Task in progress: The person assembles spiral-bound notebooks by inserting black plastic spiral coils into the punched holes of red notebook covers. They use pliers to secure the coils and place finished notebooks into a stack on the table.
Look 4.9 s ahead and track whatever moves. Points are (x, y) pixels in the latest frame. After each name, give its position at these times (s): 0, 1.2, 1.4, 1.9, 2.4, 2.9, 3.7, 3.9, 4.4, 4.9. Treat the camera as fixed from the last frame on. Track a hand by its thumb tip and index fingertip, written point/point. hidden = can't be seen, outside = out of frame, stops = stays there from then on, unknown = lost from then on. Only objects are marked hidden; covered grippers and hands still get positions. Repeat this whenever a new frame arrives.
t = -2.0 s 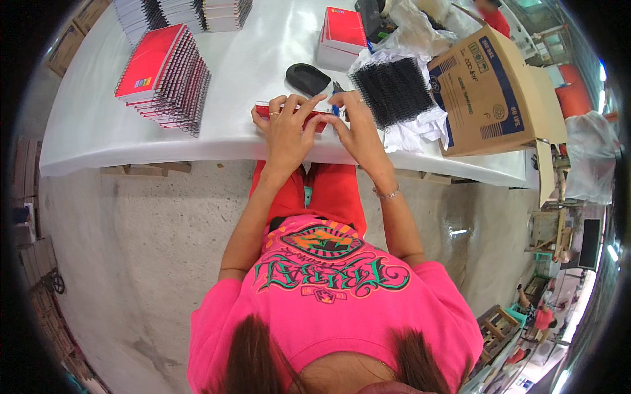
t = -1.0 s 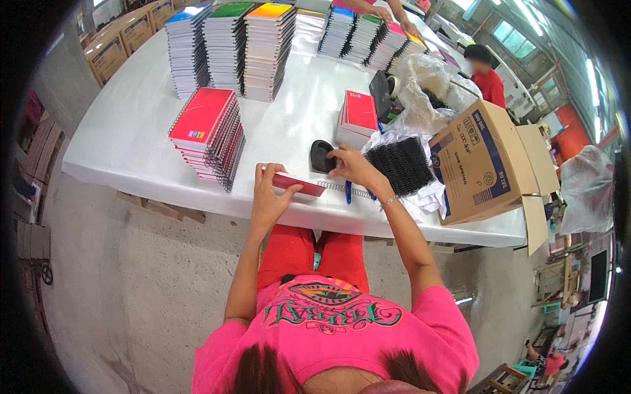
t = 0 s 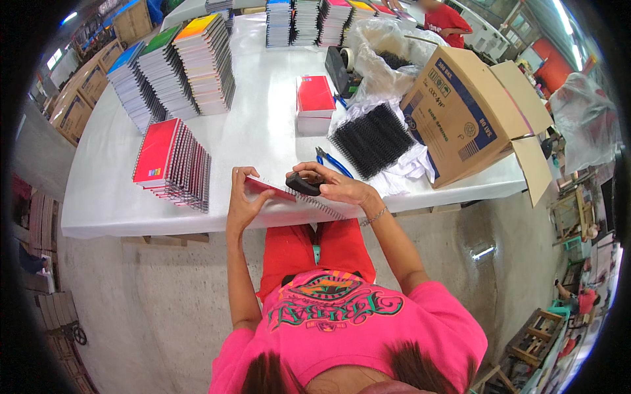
red notebook: (270, 189) (275, 184) (277, 184) (279, 186) (282, 184) (282, 184) (278, 173) (276, 173) (278, 173) (283, 171)
black oval tool: (304, 184) (299, 169) (295, 168) (290, 170) (285, 165) (280, 167) (297, 149) stops
blue-handled pliers: (329, 163) (329, 163) (329, 163) (329, 163) (329, 163) (329, 163) (324, 165) (324, 164) (332, 162) (338, 181)
black spiral coil: (317, 204) (306, 193) (311, 190) (300, 187) (294, 184) (285, 180) (279, 164) (279, 163) (280, 163) (284, 163)
left hand: (272, 192)/(256, 176) (284, 192)/(254, 155) (283, 192)/(254, 155) (283, 192)/(258, 155) (284, 189)/(261, 153) (282, 189)/(261, 155) (268, 177)/(256, 172) (268, 177)/(255, 172) (269, 177)/(256, 171) (272, 176)/(256, 167)
right hand: (321, 192)/(294, 169) (301, 189)/(294, 177) (295, 185)/(288, 174) (293, 176)/(286, 170) (287, 175)/(283, 166) (282, 177)/(276, 167) (314, 176)/(326, 155) (314, 177)/(325, 156) (326, 174)/(335, 154) (352, 173)/(325, 167)

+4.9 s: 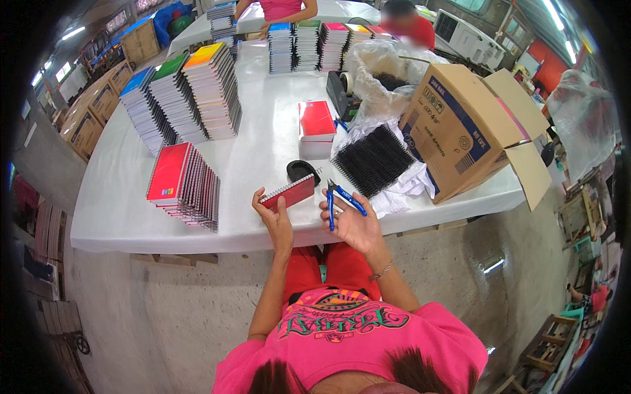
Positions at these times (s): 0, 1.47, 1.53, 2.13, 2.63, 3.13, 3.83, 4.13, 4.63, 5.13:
blue-handled pliers: (338, 200) (332, 215) (331, 215) (330, 214) (328, 216) (321, 226) (315, 228) (297, 214) (284, 220) (286, 223)
left hand: (279, 198)/(263, 190) (272, 200)/(271, 192) stops
right hand: (354, 193)/(329, 188) (339, 208)/(319, 202) (339, 208)/(318, 203) (339, 207)/(318, 202) (335, 209)/(315, 204) (326, 219)/(307, 215) (315, 225)/(307, 213) (296, 226)/(297, 196) (285, 229)/(282, 203) (285, 226)/(283, 213)

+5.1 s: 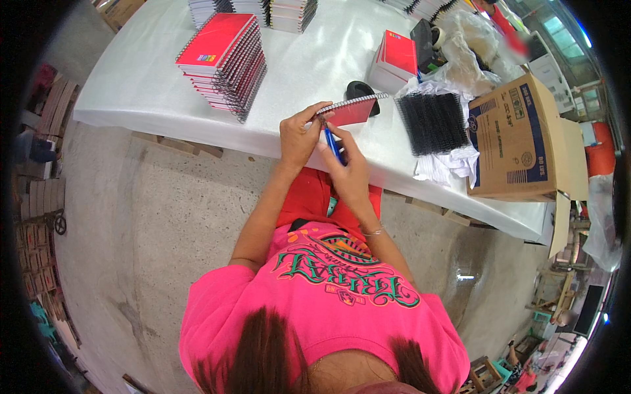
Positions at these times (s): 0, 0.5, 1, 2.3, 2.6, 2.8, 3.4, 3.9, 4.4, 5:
red notebook: (348, 111) (342, 111) (212, 9) (219, 41) (215, 42) (217, 34) stops
red notebook: hidden hidden hidden hidden hidden (396, 50) (399, 47) (332, 124) stops
blue-handled pliers: (332, 141) (368, 140) (369, 133) (370, 132) (371, 126) (383, 129) stops
black spiral coil: (351, 101) (345, 96) outside hidden hidden hidden (195, 34) stops
left hand: (320, 115)/(328, 101) (323, 113)/(319, 97) (166, 8)/outside (260, 10)/(264, 22) (253, 5)/(266, 8) (298, 32)/(315, 22) (334, 109)/(345, 93) (319, 126)/(336, 113) (323, 127)/(336, 115) (362, 137)/(339, 118)
right hand: (326, 144)/(330, 129) (356, 144)/(361, 126) (361, 137)/(364, 121) (362, 136)/(365, 122) (369, 131)/(371, 119) (407, 76)/(413, 73) (406, 74)/(413, 68) (361, 129)/(363, 111) (454, 134)/(459, 131) (456, 133)/(458, 131)

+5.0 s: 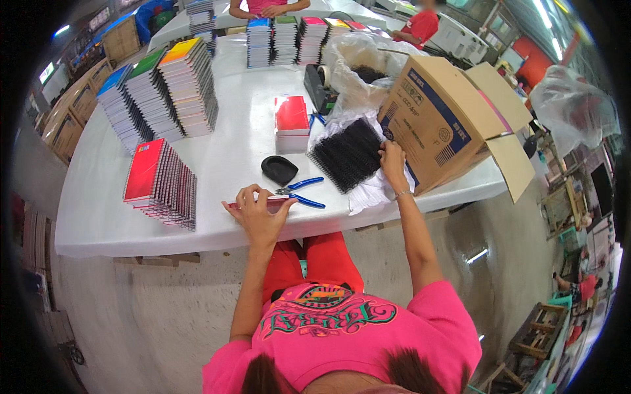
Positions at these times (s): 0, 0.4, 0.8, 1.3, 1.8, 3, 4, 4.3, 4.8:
red notebook: (262, 205) (260, 204) (260, 204) (260, 201) (262, 199) (263, 199) (262, 201) (261, 197) (260, 190)
black spiral coil: hidden (381, 138) (378, 133) (330, 183) (317, 197) (321, 200) (315, 194) (302, 215) (300, 195)
left hand: (292, 201)/(268, 195) (289, 197)/(269, 195) (289, 197)/(274, 196) (289, 202)/(281, 195) (291, 205)/(283, 200) (291, 201)/(287, 191) (272, 200)/(270, 180) (266, 206)/(248, 194) (241, 199)/(239, 187)
right hand: (381, 150)/(382, 147) (382, 149)/(384, 148) (386, 142)/(388, 139) (317, 185)/(314, 176) (301, 200)/(295, 194) (297, 199)/(297, 193) (285, 198)/(288, 189) (283, 201)/(286, 201) (302, 186)/(290, 161)

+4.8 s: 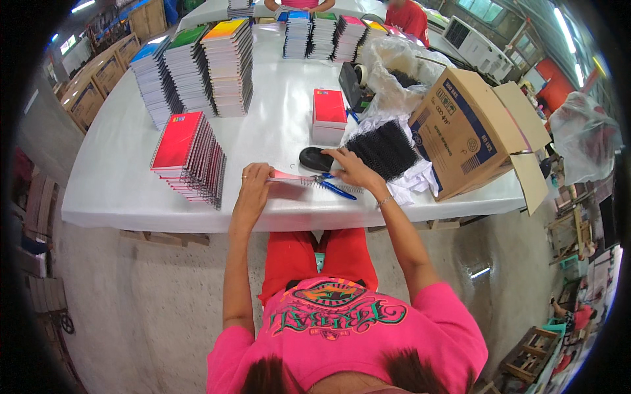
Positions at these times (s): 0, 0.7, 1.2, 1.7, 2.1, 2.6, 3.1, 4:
red notebook: (292, 177) (281, 185) (282, 186) (294, 186) (298, 188) (293, 187) (298, 188) (305, 190)
black oval tool: (315, 159) (302, 165) (299, 164) (300, 163) (335, 181) (325, 193) (322, 190) (321, 185)
black spiral coil: (331, 186) (324, 197) (319, 204) (334, 203) (342, 209) (332, 211) (331, 207) (334, 198)
left hand: (271, 183)/(270, 172) (268, 182)/(268, 173) (294, 193)/(269, 164) (306, 196)/(270, 153) (312, 201)/(272, 151) (311, 201)/(278, 152) (308, 197)/(284, 157) (292, 185)/(290, 175)
right hand: (330, 178)/(321, 153) (316, 177)/(313, 167) (302, 180)/(306, 160) (302, 182)/(303, 163) (351, 176)/(332, 177) (337, 199)/(335, 197) (332, 194)/(331, 194) (327, 185)/(325, 186)

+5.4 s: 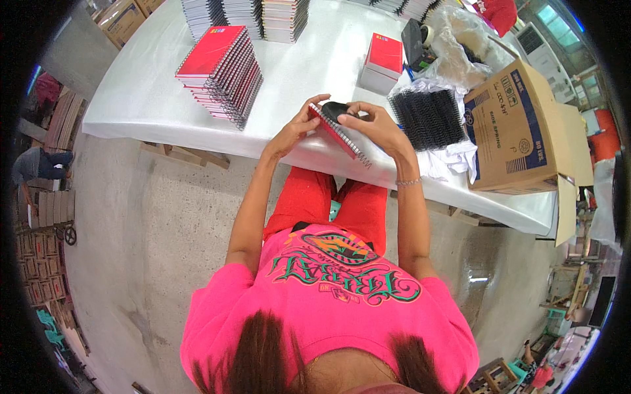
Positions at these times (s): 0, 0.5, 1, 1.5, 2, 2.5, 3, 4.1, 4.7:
red notebook: (331, 131) (321, 115) (323, 115) (330, 113) (323, 117) (211, 29) (209, 50) (217, 49) (216, 56)
black oval tool: (337, 111) (333, 99) stops
blue-handled pliers: (373, 126) (367, 125) (328, 131) (305, 135) (338, 149) (376, 117) (374, 118) (379, 123) (379, 123)
black spiral coil: (341, 135) (329, 103) (330, 103) (331, 103) (325, 101) (187, 14) (188, 45) hidden hidden
left hand: (321, 116)/(324, 95) (308, 114)/(305, 99) (306, 113)/(307, 103) (301, 119)/(308, 106) (301, 118)/(301, 107) (177, 34)/(171, 36) (176, 58)/(175, 63) (224, 10)/(229, 6) (247, 21)/(240, 27)
right hand: (342, 115)/(347, 118) (366, 127)/(377, 107) (332, 141)/(345, 119) (307, 144)/(319, 125) (337, 134)/(332, 136) (366, 118)/(378, 106) (367, 120)/(377, 108) (392, 58)/(397, 53) (403, 72)/(407, 67)

